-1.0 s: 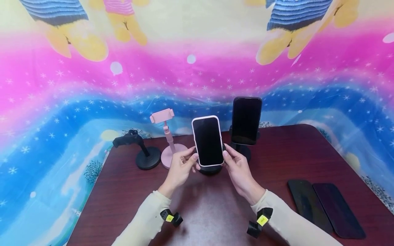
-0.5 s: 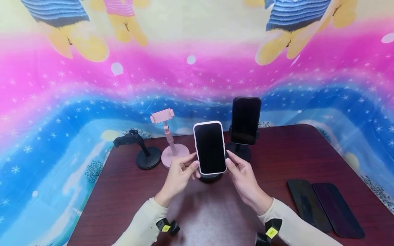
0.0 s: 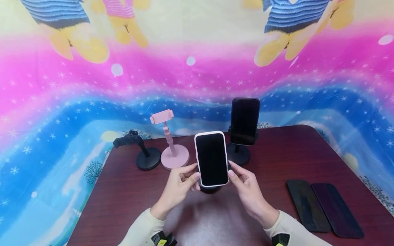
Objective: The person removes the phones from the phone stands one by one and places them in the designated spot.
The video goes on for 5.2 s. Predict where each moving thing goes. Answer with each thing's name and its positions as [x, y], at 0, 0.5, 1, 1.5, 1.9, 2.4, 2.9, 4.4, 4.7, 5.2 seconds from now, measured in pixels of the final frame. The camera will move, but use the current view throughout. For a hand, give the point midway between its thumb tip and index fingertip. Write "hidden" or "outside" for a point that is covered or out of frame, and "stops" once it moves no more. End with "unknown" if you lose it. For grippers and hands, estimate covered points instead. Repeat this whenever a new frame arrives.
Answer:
phone in white case: [212, 159] [213, 166] [210, 168] stops
left hand: [202, 169] [203, 176] [201, 178] [199, 180] [200, 181] [199, 182] [200, 182] [201, 177] stops
right hand: [230, 167] [230, 173] [228, 176] [227, 177] [228, 172] [223, 151] [207, 154] stops

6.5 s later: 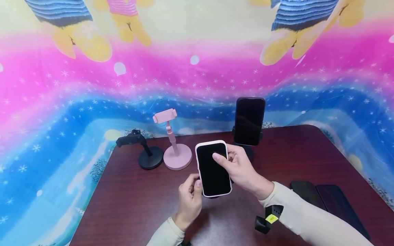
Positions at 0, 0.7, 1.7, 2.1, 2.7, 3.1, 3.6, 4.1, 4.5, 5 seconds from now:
phone in white case: [214, 169] [214, 168] [214, 164] [213, 163] [214, 161] [213, 160] [213, 158] [213, 156] stops
right hand: [213, 154] [214, 151] [214, 147] [214, 145] [214, 143] [214, 142] [214, 140] [214, 138] stops

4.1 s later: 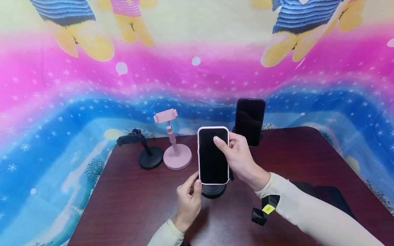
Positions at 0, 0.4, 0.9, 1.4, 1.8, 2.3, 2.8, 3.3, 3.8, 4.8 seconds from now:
phone in white case: [214, 156] [214, 155] [214, 154] [216, 150] [222, 146] [228, 146] [235, 146] [241, 147] [245, 148] [256, 153]
black phone stand with round base: [214, 187] [214, 186] [214, 186] [216, 185] [216, 183] [217, 183] [217, 182] [216, 181] stops
left hand: [203, 177] [204, 176] [205, 176] [209, 180] [210, 179] [212, 179] [212, 176] [213, 175] [215, 176] [215, 178]
right hand: [215, 138] [215, 137] [215, 136] [218, 130] [224, 127] [232, 127] [239, 127] [245, 127] [250, 128] [261, 133]

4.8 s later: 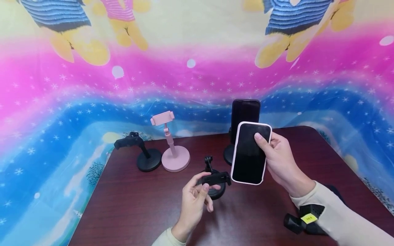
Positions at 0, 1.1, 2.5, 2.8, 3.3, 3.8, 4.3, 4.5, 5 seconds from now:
phone in white case: [251, 153] [255, 167] [256, 173] [256, 174] [258, 176] [258, 177] [260, 178] [263, 181] [272, 185]
black phone stand with round base: [214, 180] [212, 180] [205, 157] [204, 153] [203, 147] stops
left hand: [212, 179] [208, 177] [198, 150] [197, 144] [198, 138] stops
right hand: [255, 134] [258, 149] [259, 157] [259, 158] [261, 160] [262, 161] [264, 162] [267, 163] [273, 168]

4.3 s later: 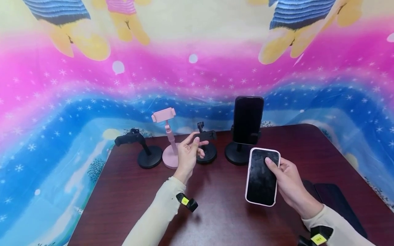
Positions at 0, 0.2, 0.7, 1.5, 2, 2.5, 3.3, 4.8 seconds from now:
phone in white case: [262, 177] [266, 179] [274, 183] [283, 192] [285, 197] [286, 200] [286, 204] [293, 205]
right hand: [266, 160] [269, 162] [275, 166] [281, 174] [281, 180] [281, 183] [281, 189] [290, 184]

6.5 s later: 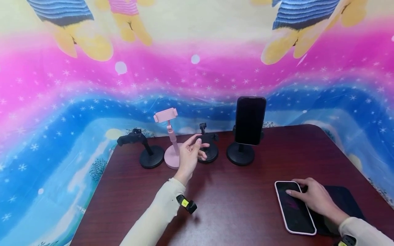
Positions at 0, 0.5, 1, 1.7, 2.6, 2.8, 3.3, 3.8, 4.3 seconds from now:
left hand: [203, 136] [199, 139] [198, 141] [223, 137] [237, 129] stops
right hand: [292, 186] [291, 186] [292, 174] [273, 153] [265, 132] stops

